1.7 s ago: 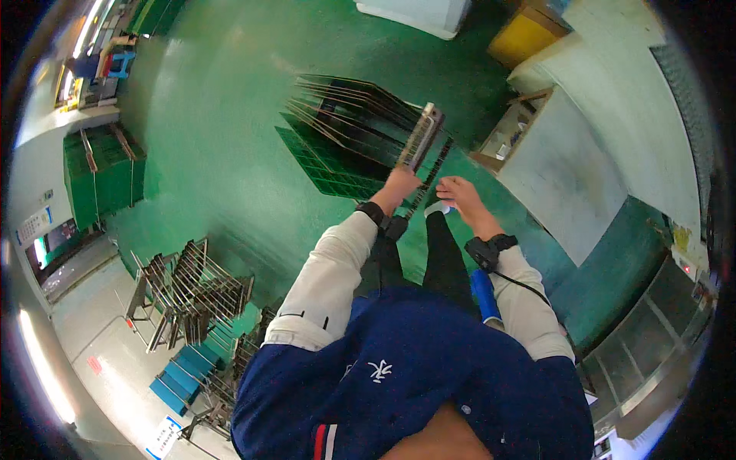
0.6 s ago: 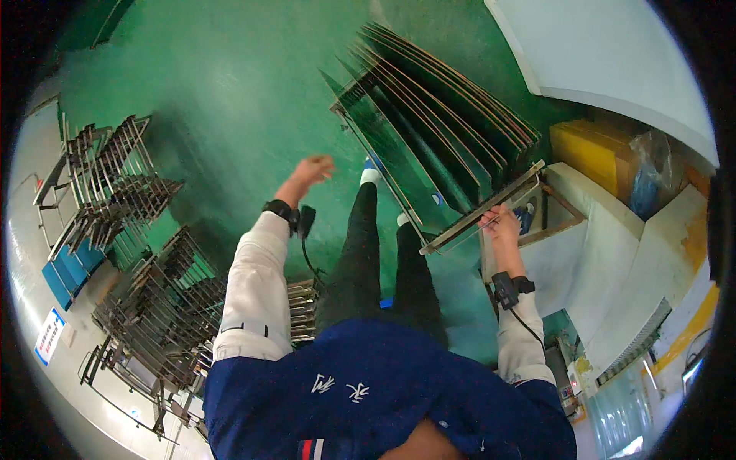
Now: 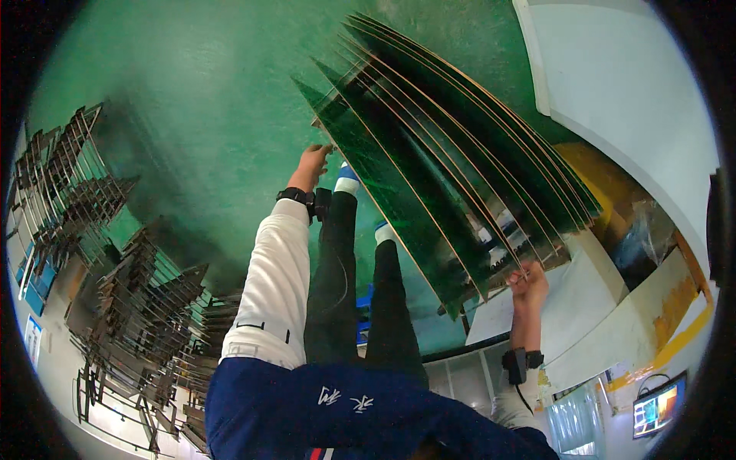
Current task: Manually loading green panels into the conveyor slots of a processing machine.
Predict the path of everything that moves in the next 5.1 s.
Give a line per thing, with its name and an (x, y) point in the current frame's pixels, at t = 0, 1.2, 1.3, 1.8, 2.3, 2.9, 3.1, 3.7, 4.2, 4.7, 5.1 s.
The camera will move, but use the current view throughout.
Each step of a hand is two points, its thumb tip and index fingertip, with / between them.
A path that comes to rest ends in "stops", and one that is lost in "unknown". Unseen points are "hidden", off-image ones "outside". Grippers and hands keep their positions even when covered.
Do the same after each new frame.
metal rack of green panels: (443, 178) (438, 173) (439, 185) (449, 244) (502, 359) (506, 362) (501, 361) (498, 346) (497, 343) (500, 340) (502, 333)
left hand: (329, 145)/(327, 147) (298, 160)/(303, 163) (283, 168)/(284, 175) (267, 202)/(265, 209) (362, 298)/(368, 288) (468, 317)/(462, 324) (457, 331)/(449, 332) (444, 347)/(450, 344) (437, 345)/(442, 340) (449, 359)/(459, 351) (443, 349)/(447, 342)
right hand: (540, 259)/(527, 265) (555, 256)/(550, 251) (539, 268)/(534, 263) (538, 326)/(530, 324) (523, 434)/(521, 430) (501, 418)/(506, 415) (496, 408)/(500, 405) (486, 380)/(487, 377) (486, 378)/(492, 368) (454, 379)/(458, 372) (464, 377)/(468, 370)

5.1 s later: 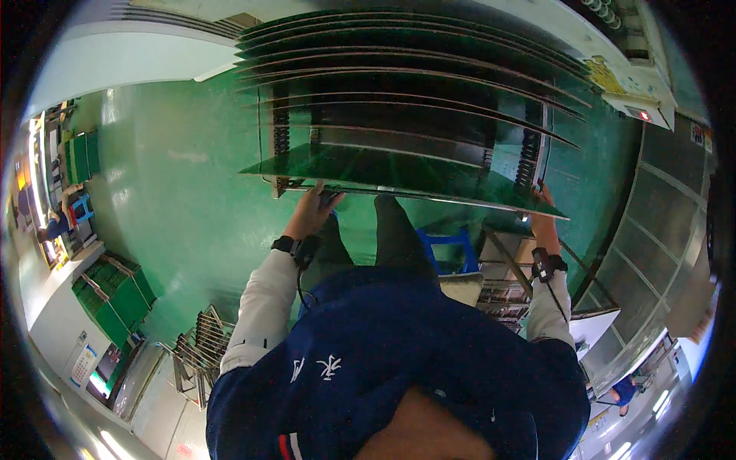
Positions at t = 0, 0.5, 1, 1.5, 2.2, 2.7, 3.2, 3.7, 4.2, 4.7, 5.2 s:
metal rack of green panels: (405, 117) (414, 113) (420, 106) (414, 90) (409, 84) (400, 82) (394, 92) (381, 96) stops
green circuit panel: (397, 175) (397, 175) (397, 175) (397, 175) (397, 175) (397, 175) (397, 175) (416, 162) (393, 149) (380, 155) (550, 2)
left hand: (334, 199)/(332, 191) (318, 179)/(329, 187) (293, 178)/(304, 186) (274, 170)/(281, 176) (290, 175)/(289, 173) (299, 167)/(298, 157) (279, 172)/(305, 177) (291, 155)/(311, 171) (281, 178)/(299, 182) (285, 250)/(289, 252) (278, 219)/(286, 220)
right hand: (536, 195)/(536, 184) (534, 197)/(535, 192) (503, 226)/(502, 226) (531, 192)/(536, 193) (515, 197)/(513, 194) (515, 198)/(511, 198) (585, 159)/(582, 155) (439, 230)/(432, 196) (419, 179)/(422, 168) (425, 187)/(437, 170) (697, 225)/(707, 185)

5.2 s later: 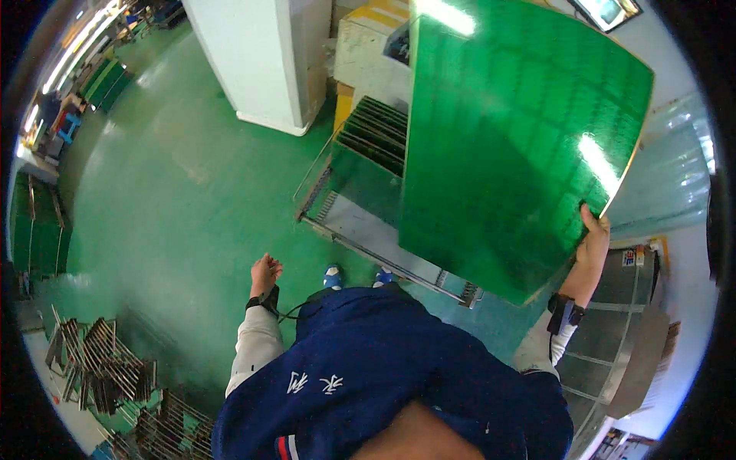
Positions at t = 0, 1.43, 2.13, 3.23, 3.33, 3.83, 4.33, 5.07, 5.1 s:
green circuit panel: (517, 144) (499, 78) (508, 72) (554, 100) stops
left hand: (266, 254)/(271, 259) (255, 286)/(262, 294) (250, 302)/(258, 310) (279, 233)/(285, 239) (279, 229)/(285, 236) (272, 224)/(279, 232) (273, 225)/(280, 233) stops
right hand: (585, 208)/(587, 194) (493, 98)/(490, 99) (485, 93)/(492, 83) (545, 244)/(542, 244) (542, 247)/(539, 247) (548, 237)/(545, 238) stops

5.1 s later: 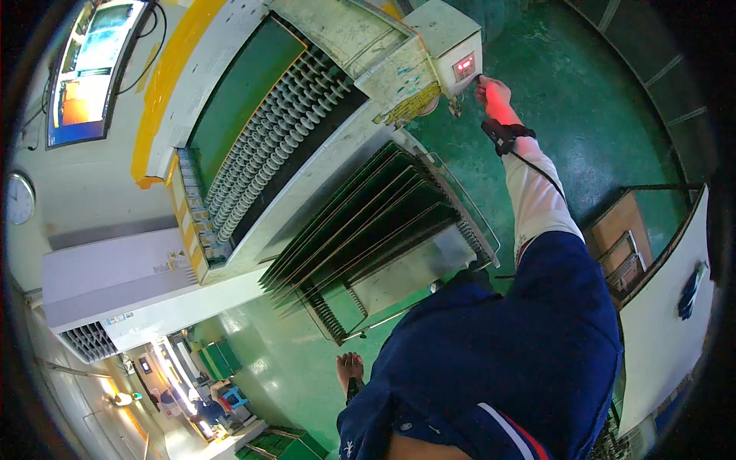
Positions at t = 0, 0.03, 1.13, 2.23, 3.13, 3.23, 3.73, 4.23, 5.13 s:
green circuit panel: (377, 247) (377, 247) (377, 247) (377, 247) (377, 247) (377, 247) (377, 247) (368, 254) (350, 252)
left hand: (336, 359)/(345, 355) (336, 359)/(345, 355) (335, 357)/(344, 354) (335, 356)/(344, 354) (360, 358)/(367, 356) (362, 362)/(369, 361) (371, 376)/(378, 374) (394, 396)/(398, 393) (402, 385)/(406, 382)
right hand: (480, 76)/(480, 78) (480, 75)/(479, 77) (481, 76)/(482, 78) (480, 76)/(481, 79) (481, 108)/(479, 111) (474, 111)/(471, 112) (372, 224)/(374, 219) (354, 282)/(352, 269) (332, 288)/(326, 274)

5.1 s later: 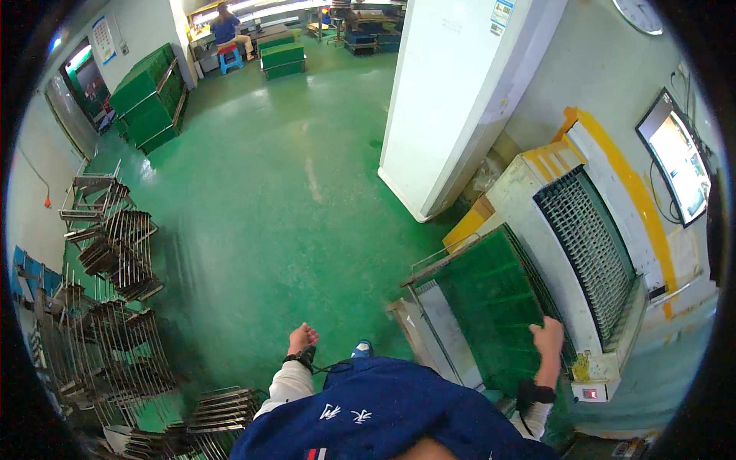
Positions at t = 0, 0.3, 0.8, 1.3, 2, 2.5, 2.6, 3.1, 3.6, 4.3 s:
green circuit panel: (495, 310) (550, 305) (587, 268) (590, 263) (593, 260) (593, 255) (593, 252) (599, 249) (602, 248) (605, 241)
left hand: (303, 322)/(307, 329) (312, 319)/(315, 326) (315, 310)/(317, 318) (309, 316)/(313, 324) (305, 321)/(310, 329) (311, 317)/(315, 325) (310, 320)/(314, 327) (304, 325)/(310, 333) (304, 331)/(309, 339) (316, 321)/(322, 328)
right hand: (532, 328)/(541, 325) (591, 346)/(599, 334) (607, 339)/(608, 330) (593, 307)/(593, 309) (588, 290)/(579, 288) (583, 267)/(589, 265) (575, 270)/(586, 261) (580, 261)/(591, 253) (582, 258)/(592, 252) (539, 307)/(536, 302)

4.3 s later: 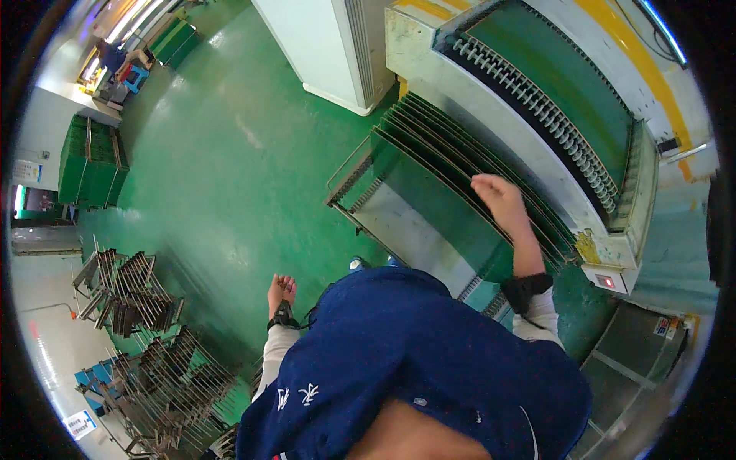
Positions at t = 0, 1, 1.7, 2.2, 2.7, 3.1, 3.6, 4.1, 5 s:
green circuit panel: (443, 207) (432, 207) (424, 205) (430, 201) (431, 198) (428, 200) stops
left hand: (274, 275)/(281, 279) (281, 299)/(287, 299) (274, 297)/(280, 300) (273, 297)/(279, 300) (273, 301)/(280, 301) (275, 300)/(285, 300) (265, 291)/(270, 293) (176, 282)/(181, 280) (267, 339)/(276, 330)
right hand: (481, 188)/(478, 180) (462, 205)/(468, 192) (461, 209)/(471, 202) (466, 206)/(478, 198) stops

